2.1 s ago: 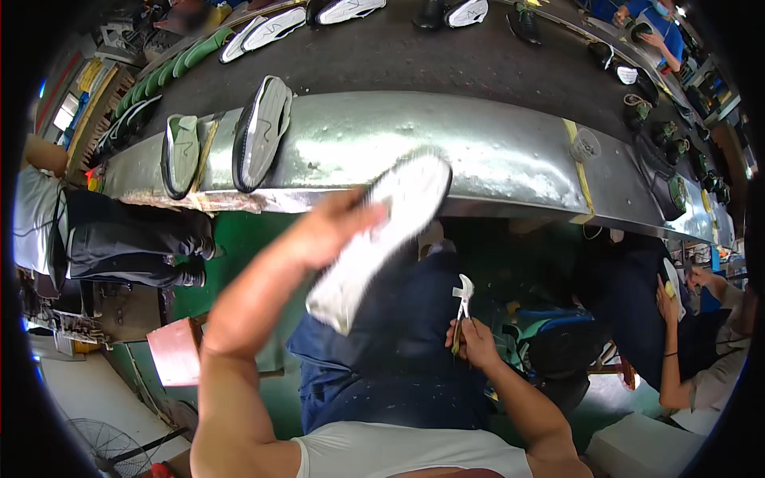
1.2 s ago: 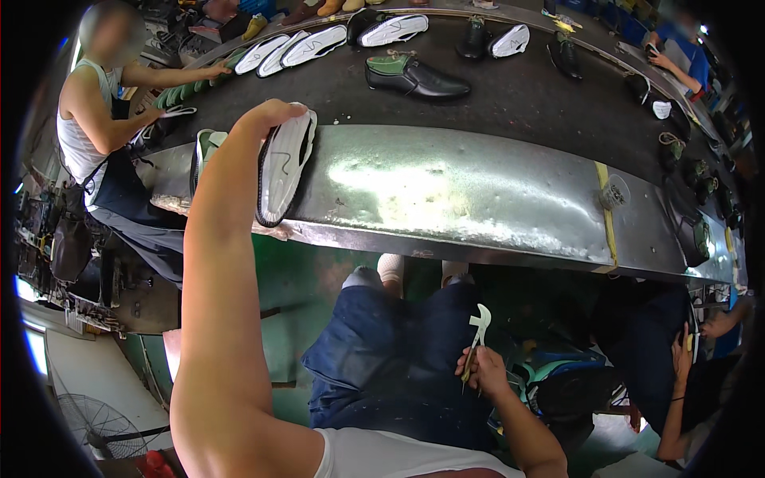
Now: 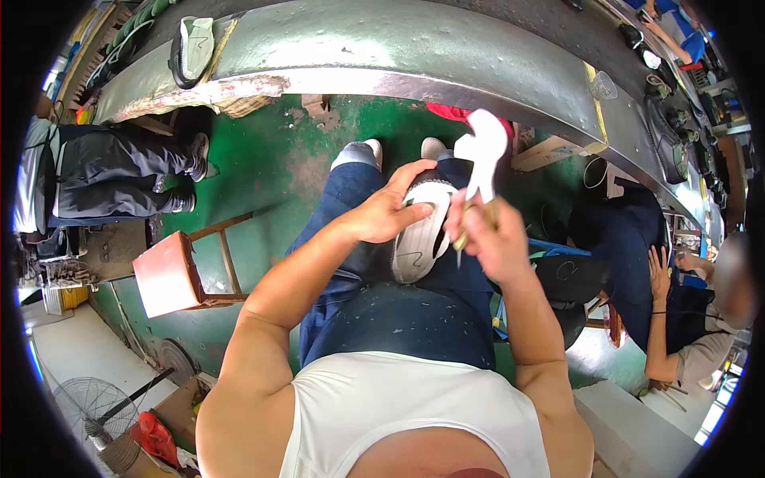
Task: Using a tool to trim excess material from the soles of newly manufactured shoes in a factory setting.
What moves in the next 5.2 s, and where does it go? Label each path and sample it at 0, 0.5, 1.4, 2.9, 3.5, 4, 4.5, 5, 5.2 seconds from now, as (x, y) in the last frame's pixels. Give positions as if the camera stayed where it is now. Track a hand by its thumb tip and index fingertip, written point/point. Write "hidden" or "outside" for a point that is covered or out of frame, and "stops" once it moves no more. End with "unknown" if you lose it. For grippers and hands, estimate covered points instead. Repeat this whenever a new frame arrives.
metal lasting pliers: (479, 173) (453, 221) (445, 207) (463, 188) (480, 152) (465, 200) (457, 243) (443, 242) (454, 215)
black shoe with white underside: (422, 229) (415, 225) (416, 223) (422, 225) (449, 233) (424, 219) (442, 224) (432, 218) (435, 219)
left hand: (426, 206)/(432, 163) (419, 194)/(419, 158) (421, 209)/(425, 152) (426, 191)/(426, 155) (382, 151)/(394, 157) (403, 197)/(411, 209) (423, 254)/(415, 204) (404, 201)/(407, 204) (416, 209)/(417, 189)
right hand: (467, 211)/(453, 206) (452, 251)/(446, 240) (448, 234)/(441, 235) (462, 224)/(464, 223) (468, 184)/(472, 179) (438, 233)/(451, 219) (473, 264)/(474, 244) (453, 268)/(457, 254) (467, 241)/(473, 224)

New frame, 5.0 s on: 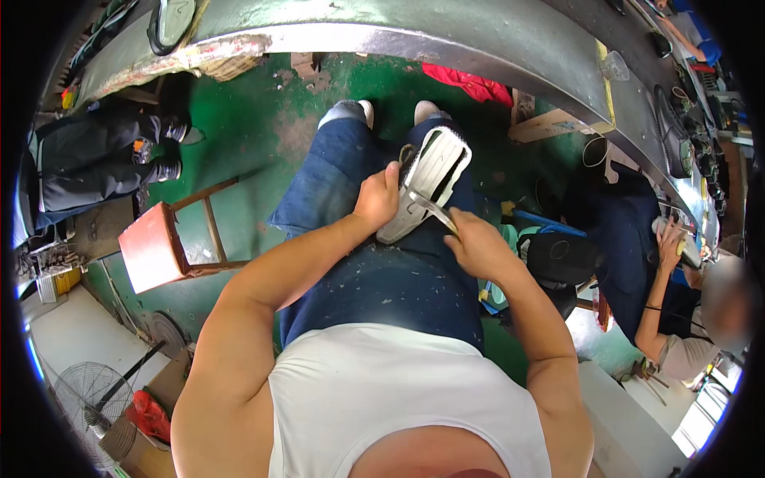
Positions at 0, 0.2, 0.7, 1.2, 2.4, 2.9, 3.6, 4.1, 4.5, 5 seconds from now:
metal lasting pliers: (435, 212) (448, 183) (459, 176) (441, 192) (447, 190) (452, 175) (446, 195) (468, 175) (451, 164) (444, 211)
left hand: (395, 166)/(399, 168) (407, 174)/(409, 153) (422, 195)/(437, 163) (404, 225)/(393, 175) (409, 167)/(400, 173) (407, 144)/(416, 154) (428, 156)/(427, 151) (433, 160)/(421, 155) (438, 167)/(424, 159) (440, 166)/(431, 159)
right hand: (444, 240)/(449, 225) (460, 212)/(468, 194) (459, 189)/(466, 187) (449, 212)/(452, 212) (454, 222)/(453, 222) (469, 198)/(478, 204) (441, 210)/(433, 216) (475, 199)/(476, 205) (463, 176)/(471, 192) (474, 234)/(470, 209)

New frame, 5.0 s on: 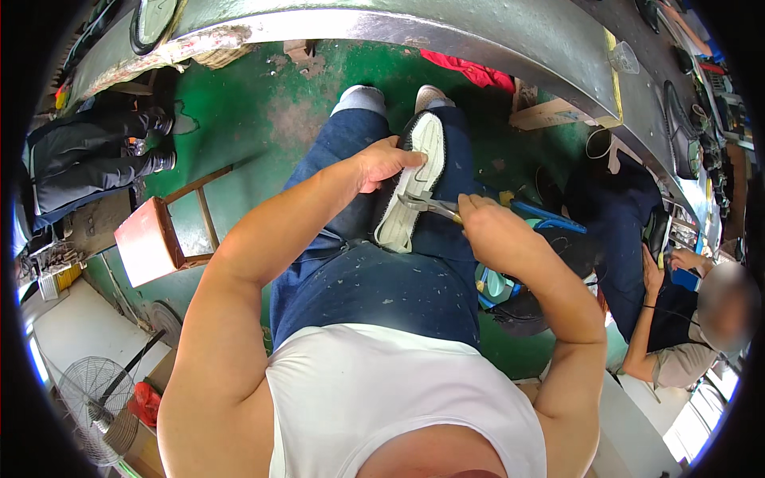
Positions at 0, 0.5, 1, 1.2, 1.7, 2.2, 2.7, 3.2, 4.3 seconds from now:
metal lasting pliers: (434, 207) (425, 197) (438, 202) (438, 231) (451, 237) (465, 142) outside outside outside
black shoe with white underside: (410, 180) (412, 181) (411, 181) (411, 180) (411, 182) (398, 176) outside outside (639, 14)
left hand: (431, 158)/(423, 149) (430, 158)/(417, 149) (419, 182)/(413, 147) (423, 183)/(408, 142) (399, 216)/(378, 163) (405, 145)/(387, 140) outside outside outside
right hand: (465, 231)/(461, 205) (458, 216)/(460, 199) (460, 214)/(454, 197) (463, 247)/(461, 227) (462, 258)/(457, 261) (473, 156)/(471, 174) outside outside outside

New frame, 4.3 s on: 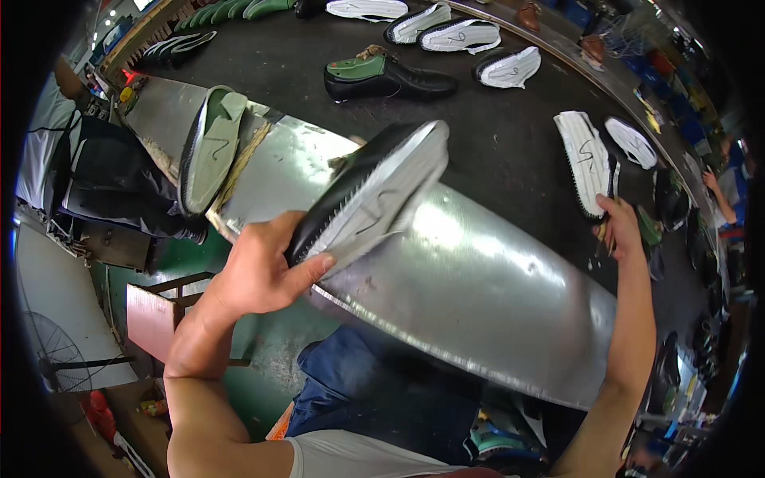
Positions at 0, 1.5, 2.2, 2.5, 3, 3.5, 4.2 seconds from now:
metal lasting pliers: (605, 233) (428, 437) (485, 398) (440, 442) (425, 429) (427, 442) (449, 419)
black shoe with white underside: (587, 164) (395, 472) (405, 455) (393, 446) (390, 444) (393, 446) (394, 423)
black shoe with white underside: (371, 201) (340, 283) stops
left hand: (329, 261)/(317, 220) (408, 447)/(445, 416) (434, 430)/(453, 401) (413, 417)/(429, 391) (406, 412)/(424, 393) (414, 413)/(428, 396) (425, 389)/(438, 368)
right hand: (600, 195)/(596, 195) (434, 452)/(440, 438) (459, 416)/(470, 410) (430, 458)/(428, 450) (415, 446)/(420, 438) (423, 465)/(429, 460) (438, 431)/(431, 417)

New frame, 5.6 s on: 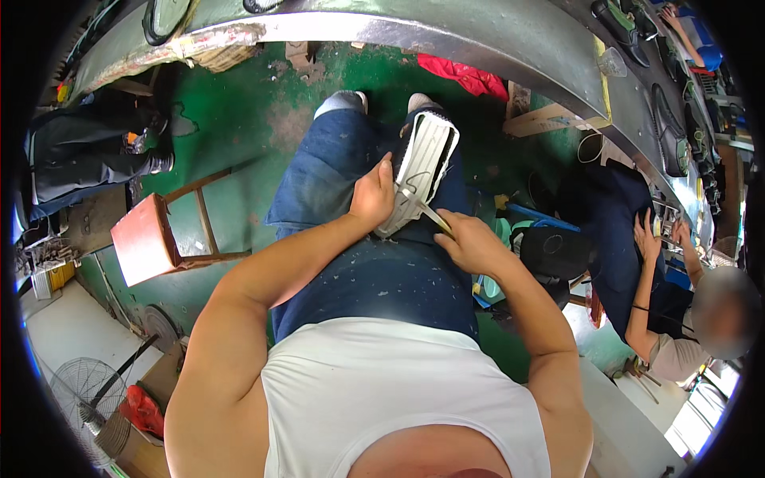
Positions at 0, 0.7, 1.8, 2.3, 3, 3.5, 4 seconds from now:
metal lasting pliers: (427, 210) (468, 145) (484, 199) (445, 192) (450, 184) (439, 182) (465, 189)
black shoe with white underside: (418, 171) (419, 169) (408, 186) (415, 189) (412, 186) stops
left hand: (384, 161)/(389, 157) (416, 184)/(428, 152) (460, 137)/(460, 113) (403, 153)/(418, 154) (417, 169)/(407, 140) (411, 169)/(412, 137) (416, 163)/(429, 146)
right hand: (439, 237)/(440, 210) (460, 185)/(464, 185) (472, 221)/(473, 214) (460, 214)/(464, 188) (445, 208)/(443, 207) (435, 202)/(428, 210) (461, 199)/(454, 213)

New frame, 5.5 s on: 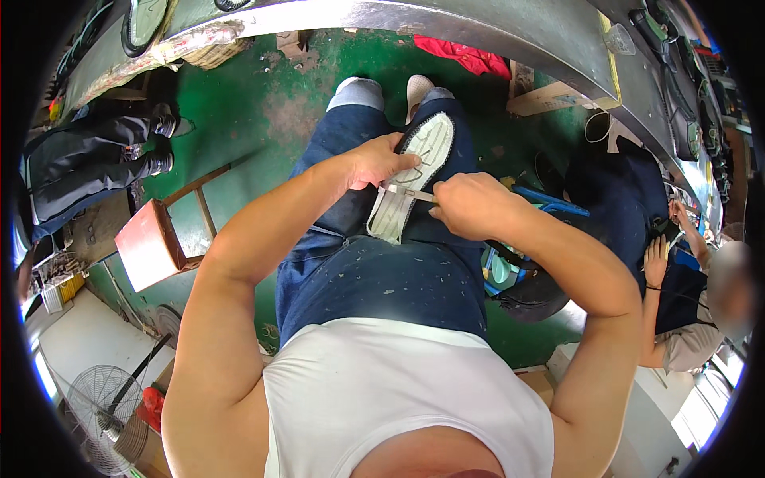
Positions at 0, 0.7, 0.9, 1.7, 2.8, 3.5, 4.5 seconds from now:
metal lasting pliers: (415, 194) (428, 230) (430, 228) (471, 168) (472, 160) (459, 176) (431, 172)
black shoe with white underside: (411, 176) (417, 173) (418, 174) (398, 163) outside stops
black shoe with white underside: (232, 4) (232, 4) (232, 4) (232, 4) outside (384, 173) (385, 176)
left hand: (419, 161)/(421, 152) (420, 177)/(410, 136) (409, 196)/(398, 146) (409, 126)/(410, 133) outside (391, 129)/(382, 82) (379, 128)/(386, 96)
right hand: (438, 217)/(453, 209) (450, 240)/(454, 231) (450, 238)/(458, 233) (471, 178)/(455, 189) (476, 164)/(458, 174) (451, 211)/(447, 191) (432, 204)/(419, 199)

